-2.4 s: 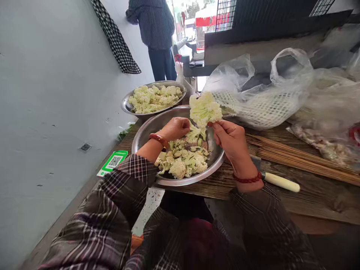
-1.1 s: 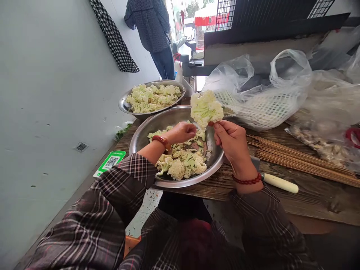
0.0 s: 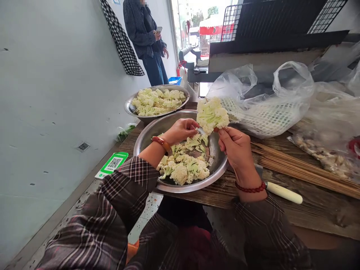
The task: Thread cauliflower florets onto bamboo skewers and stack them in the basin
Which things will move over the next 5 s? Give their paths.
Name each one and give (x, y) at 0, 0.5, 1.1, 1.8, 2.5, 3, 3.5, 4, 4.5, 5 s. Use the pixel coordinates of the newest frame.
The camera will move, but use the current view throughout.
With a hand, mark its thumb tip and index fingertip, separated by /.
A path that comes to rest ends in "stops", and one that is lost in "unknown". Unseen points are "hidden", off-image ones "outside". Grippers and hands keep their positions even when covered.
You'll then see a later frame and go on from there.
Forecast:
bamboo skewer of cauliflower: (212, 116) (203, 125) (200, 127) (199, 127) (200, 127) stops
small cauliflower floret: (200, 130) (185, 106) (188, 105) (187, 104) (188, 104) (190, 104) (190, 106) (190, 104) (190, 105) (193, 107)
left hand: (198, 133)/(196, 132) (179, 105)/(180, 106) (183, 107)/(182, 108) (184, 108)/(182, 108) (186, 108)/(183, 108) (188, 110)/(186, 110) (188, 112)/(186, 111) (188, 112)/(187, 111) (188, 112)/(187, 111) (188, 114)/(191, 114)
right hand: (219, 129)/(213, 135) (211, 136)/(211, 146) (209, 138)/(211, 151) (209, 139)/(215, 154) (209, 139)/(213, 152) (210, 138)/(213, 152) (210, 138)/(211, 150) (210, 138)/(214, 152) (211, 137)/(216, 153) (210, 138)/(217, 154)

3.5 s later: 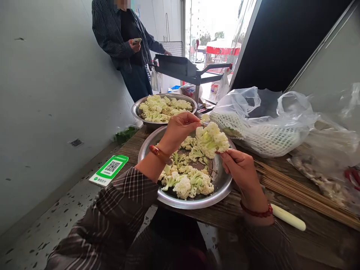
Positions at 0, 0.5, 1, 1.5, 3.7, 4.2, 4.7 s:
bamboo skewer of cauliflower: (212, 140) (213, 139) (213, 139) (213, 138) (203, 142) stops
left hand: (202, 124)/(200, 123) (203, 124)/(202, 123) (202, 124)/(201, 123) (202, 126)/(205, 126) (201, 132)/(195, 136) (203, 130)/(195, 136) (202, 129)/(196, 133)
right hand: (221, 152)/(219, 163) (221, 152)/(223, 166) (221, 151)/(224, 168) (221, 152)/(226, 168) unknown

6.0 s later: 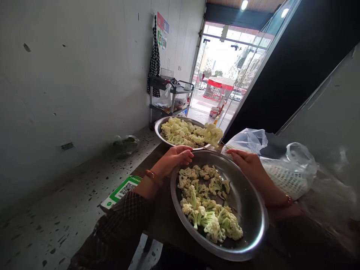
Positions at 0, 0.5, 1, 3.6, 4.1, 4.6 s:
bamboo skewer of cauliflower: (213, 135) (194, 119) (190, 127) stops
left hand: (193, 152)/(193, 151) (178, 150)/(182, 150) (178, 150)/(182, 150) (196, 171)/(194, 159) (204, 184)/(203, 168) unknown
right hand: (230, 154)/(225, 154) (195, 127)/(195, 130) (196, 136)/(195, 139) (304, 269)/(285, 229) (267, 255)/(254, 232) (267, 257)/(254, 233)

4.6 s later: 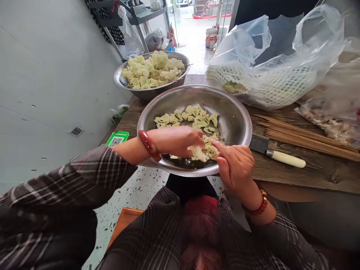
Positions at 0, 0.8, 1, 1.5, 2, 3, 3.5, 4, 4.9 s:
long-stemmed cauliflower floret: hidden (207, 114) (207, 110) (203, 112) (209, 105) (200, 106) (200, 110) (203, 107) (186, 113)
cleaver with pale handle: (265, 151) (265, 151) (265, 151) (256, 144) outside (215, 109) (216, 116) (216, 111) (234, 100)
right hand: (220, 157)/(211, 144) (218, 154)/(210, 142) (256, 145)/(254, 127) (260, 152)/(258, 144) (321, 122)/(299, 125) (216, 113)/(199, 94) (218, 123)/(198, 100) (208, 111)/(200, 102) (226, 92)/(218, 98)

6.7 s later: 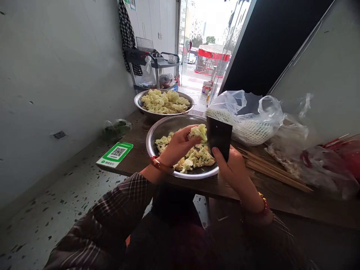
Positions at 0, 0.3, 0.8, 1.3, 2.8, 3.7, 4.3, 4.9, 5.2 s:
cleaver with pale handle: (219, 140) (218, 138) (215, 130) (226, 130) (216, 139) (209, 134) (214, 132) (215, 132) (212, 135)
right hand: (214, 149)/(211, 158) (213, 149)/(209, 151) (213, 140)/(211, 143) (221, 134)/(218, 140) (212, 148)/(212, 156) (209, 143)/(209, 149) (210, 141)/(211, 149) (210, 143)/(213, 153) (209, 146)/(211, 155)

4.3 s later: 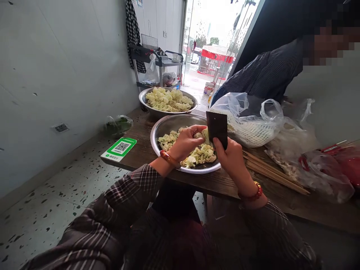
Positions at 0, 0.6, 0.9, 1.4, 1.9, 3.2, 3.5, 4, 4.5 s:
long-stemmed cauliflower floret: (202, 136) (202, 135) (201, 134) (202, 134) (201, 134) (195, 130) (198, 131) (217, 123) (211, 123)
cleaver with pale handle: (218, 130) (219, 131) (215, 133) (216, 136) (212, 131) (250, 137) (240, 159) (225, 169) (229, 174)
left hand: (207, 141)/(209, 130) (207, 139)/(205, 130) (209, 138)/(206, 131) (209, 140)/(210, 132) (207, 140)/(209, 130) (205, 128)/(198, 124) (204, 128)/(201, 125) (222, 120)/(217, 119) (217, 120)/(209, 121)
right hand: (214, 139)/(215, 147) (215, 141)/(217, 151) (214, 143)/(215, 152) (214, 145)/(216, 154) (210, 139)/(210, 145) (246, 140)/(243, 147) (245, 164)/(243, 158) (233, 177)/(234, 166) (246, 151)/(244, 150)

